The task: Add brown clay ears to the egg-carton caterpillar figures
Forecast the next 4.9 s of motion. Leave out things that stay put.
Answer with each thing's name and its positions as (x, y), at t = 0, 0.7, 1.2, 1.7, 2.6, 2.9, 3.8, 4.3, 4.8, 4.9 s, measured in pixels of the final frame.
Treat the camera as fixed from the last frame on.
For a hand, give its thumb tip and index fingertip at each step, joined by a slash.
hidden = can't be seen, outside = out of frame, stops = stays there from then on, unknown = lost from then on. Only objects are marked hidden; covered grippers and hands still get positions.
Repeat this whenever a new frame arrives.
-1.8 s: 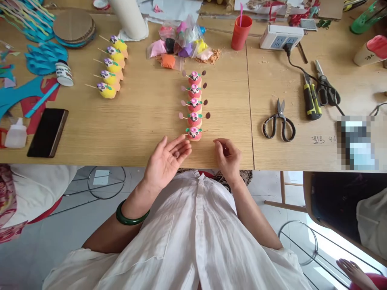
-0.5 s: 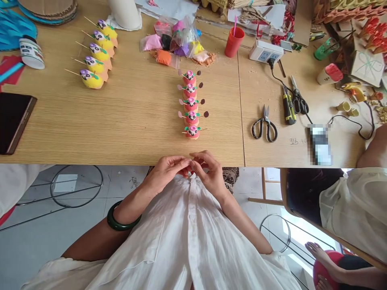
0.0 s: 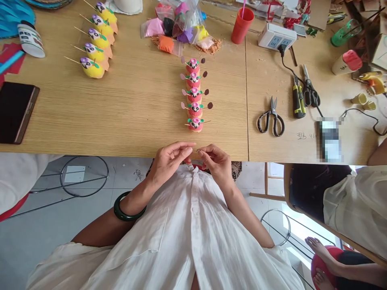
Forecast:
small brown clay piece: (198, 150) (198, 154) (203, 146) (199, 149) (204, 144) hidden hidden hidden hidden hidden
left hand: (194, 150)/(197, 148) (198, 157)/(198, 155) (190, 145)/(190, 142) (199, 151)/(197, 149) (193, 147)/(194, 148) (194, 146)/(191, 155) (192, 143)/(193, 136) (192, 130)/(192, 122) (185, 119)/(186, 115) (183, 118)/(184, 115)
right hand: (197, 151)/(199, 155) (196, 152)/(199, 162) (206, 147)/(203, 145) (200, 150)/(199, 148) (207, 149)/(204, 144) (207, 147)/(206, 153) (207, 142)/(207, 139) (196, 130)/(196, 125) (191, 116)/(194, 114) (194, 116)/(197, 113)

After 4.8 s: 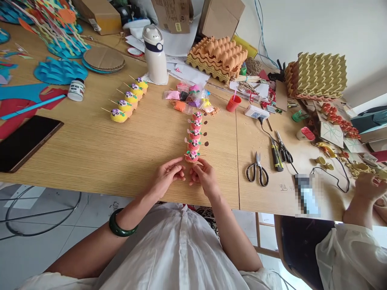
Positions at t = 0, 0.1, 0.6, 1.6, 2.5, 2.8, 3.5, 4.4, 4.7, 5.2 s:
small brown clay piece: hidden hidden hidden (198, 181) (193, 188) (192, 190) (196, 190) stops
left hand: (185, 166)/(186, 160) (184, 166)/(184, 160) (187, 178)/(189, 173) (193, 185)/(194, 187) (194, 188)/(192, 199) (192, 187)/(193, 198) (195, 190)/(194, 198) stops
right hand: (191, 164)/(193, 160) (194, 164)/(195, 160) (197, 171)/(197, 171) (203, 183)/(197, 182) (193, 194)/(191, 191) (193, 193)/(191, 189) (194, 195)/(191, 190) stops

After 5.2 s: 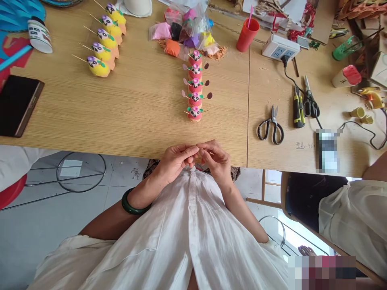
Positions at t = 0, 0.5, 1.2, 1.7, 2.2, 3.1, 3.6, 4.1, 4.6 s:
left hand: (199, 147)/(199, 155) (199, 149)/(197, 159) (192, 143)/(194, 141) (190, 148)/(193, 143) (196, 150)/(198, 149) (193, 150)/(196, 152) (191, 147)/(195, 149) (188, 148)/(192, 148) (191, 151)/(196, 151)
right hand: (199, 151)/(197, 147) (200, 152)/(198, 148) (214, 143)/(208, 142) (217, 142)/(212, 140) (255, 138)/(250, 135) (258, 137)/(256, 135) (251, 137)/(249, 135) (250, 138)/(246, 136) (249, 139)/(244, 138)

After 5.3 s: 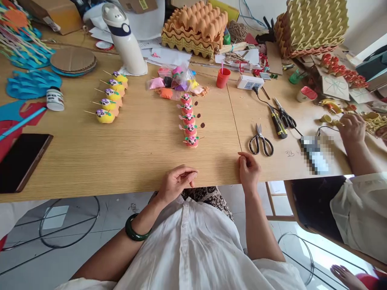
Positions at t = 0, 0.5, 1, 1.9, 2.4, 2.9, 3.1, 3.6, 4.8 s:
left hand: (196, 174)/(197, 175) (195, 175)/(197, 175) (197, 177)/(198, 178) (213, 140)/(210, 143) (207, 121)/(207, 128) (204, 123)/(206, 124) (205, 121)/(207, 125) (204, 120)/(205, 127) (207, 124)/(207, 134)
right hand: (242, 156)/(237, 155) (245, 157)/(240, 155) (243, 156)/(240, 155) (207, 121)/(204, 122) (210, 116)/(207, 120) (203, 125)/(202, 123) (205, 125)/(203, 124) (203, 126)/(202, 125) (208, 119)/(201, 127)

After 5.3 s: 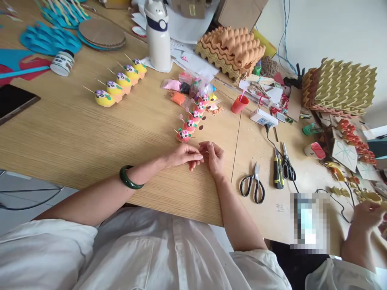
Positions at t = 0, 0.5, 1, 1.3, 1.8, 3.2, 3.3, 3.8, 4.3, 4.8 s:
left hand: (207, 157)/(202, 162) (208, 139)/(204, 148) (205, 129)/(204, 139) (204, 129)/(204, 138) (203, 131)/(206, 137) (205, 130)/(203, 140) stops
right hand: (208, 140)/(199, 146) (211, 139)/(204, 143) (207, 132)/(203, 132) (205, 134)/(203, 130) (205, 134)/(204, 133) (203, 137)/(204, 134) (203, 137)/(203, 135) (202, 136)/(202, 134) (203, 135)/(202, 133) (205, 134)/(203, 136)

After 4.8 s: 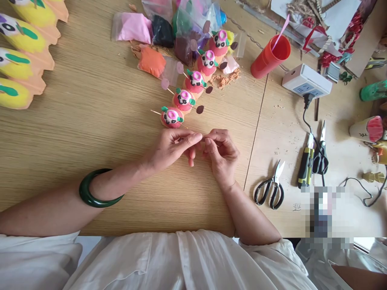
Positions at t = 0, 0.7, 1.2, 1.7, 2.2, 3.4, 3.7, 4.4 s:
left hand: (204, 138)/(201, 151) (200, 137)/(198, 150) (199, 133)/(201, 148) (200, 138)/(200, 149) (205, 142)/(205, 144) (201, 138)/(198, 140) stops
right hand: (205, 140)/(204, 141) (210, 139)/(202, 137) (202, 142)/(202, 140) (206, 142)/(203, 137) (204, 141)/(205, 140) (201, 142)/(201, 143) (199, 144)/(200, 144) (197, 146)/(201, 145)

